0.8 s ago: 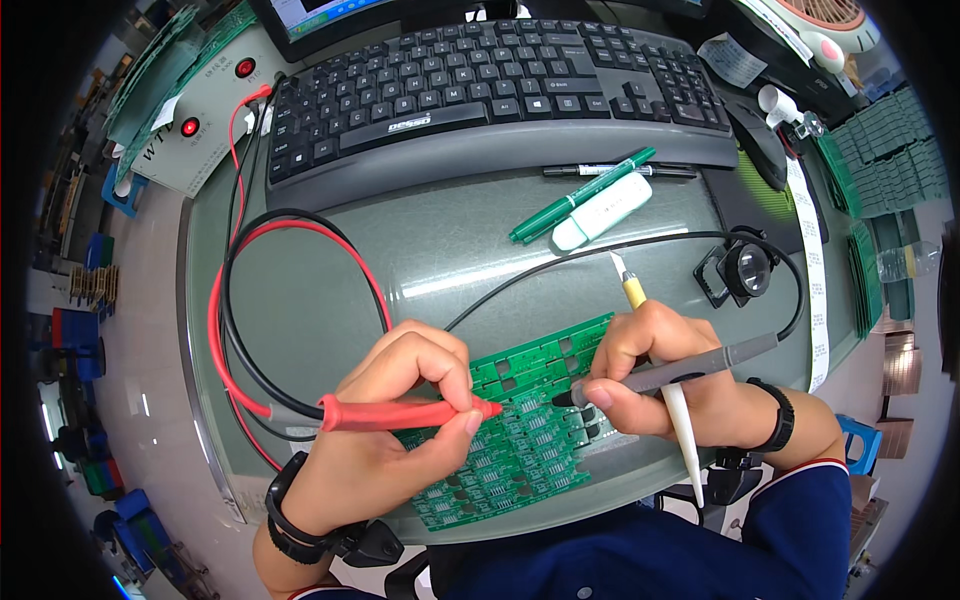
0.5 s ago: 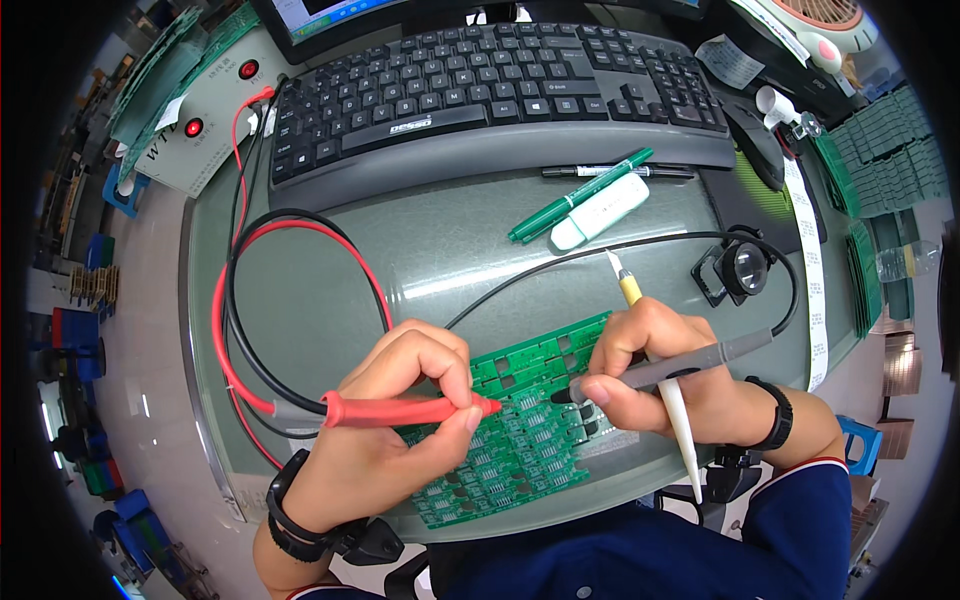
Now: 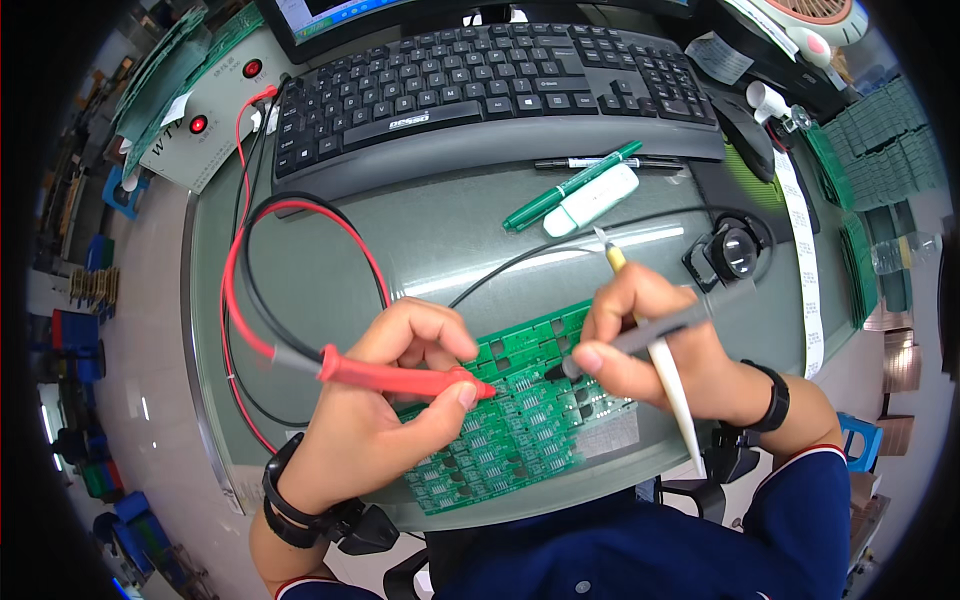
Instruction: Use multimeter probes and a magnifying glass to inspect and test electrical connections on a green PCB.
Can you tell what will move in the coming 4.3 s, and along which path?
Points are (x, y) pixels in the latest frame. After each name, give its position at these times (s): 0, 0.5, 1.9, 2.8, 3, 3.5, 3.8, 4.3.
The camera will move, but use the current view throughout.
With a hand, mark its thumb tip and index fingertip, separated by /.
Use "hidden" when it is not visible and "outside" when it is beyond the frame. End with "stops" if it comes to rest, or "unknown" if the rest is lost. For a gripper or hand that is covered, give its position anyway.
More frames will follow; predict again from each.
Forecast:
red multimeter probe: (402, 381) (355, 413) (411, 436) (410, 383) (353, 347) (365, 424) (379, 412) (375, 394)
gray multimeter probe: (642, 339) (362, 360) (436, 385) (407, 369) (406, 372) (403, 378) (402, 381) (399, 386)
white-handled craft knife: (658, 352) (679, 409) (655, 433) (659, 380) (678, 420) (700, 127) (663, 122) (744, 421)
green PCB panel: (502, 408) (513, 421) (516, 406) (498, 412) (502, 418) (495, 361) (496, 359) (519, 387)
left hand: (472, 404)/(468, 346) (432, 423)/(476, 456) (474, 456)/(499, 472) (345, 388)/(335, 380) (360, 384)/(353, 381) (415, 448)/(365, 402) (420, 440)/(360, 389) (430, 428)/(407, 414)
right hand: (574, 366)/(608, 343) (605, 411)/(562, 362) (563, 407)/(590, 401) (573, 369)/(571, 347) (585, 424)/(584, 393) (681, 99)/(679, 94) (649, 104)/(648, 100) (706, 367)/(699, 362)

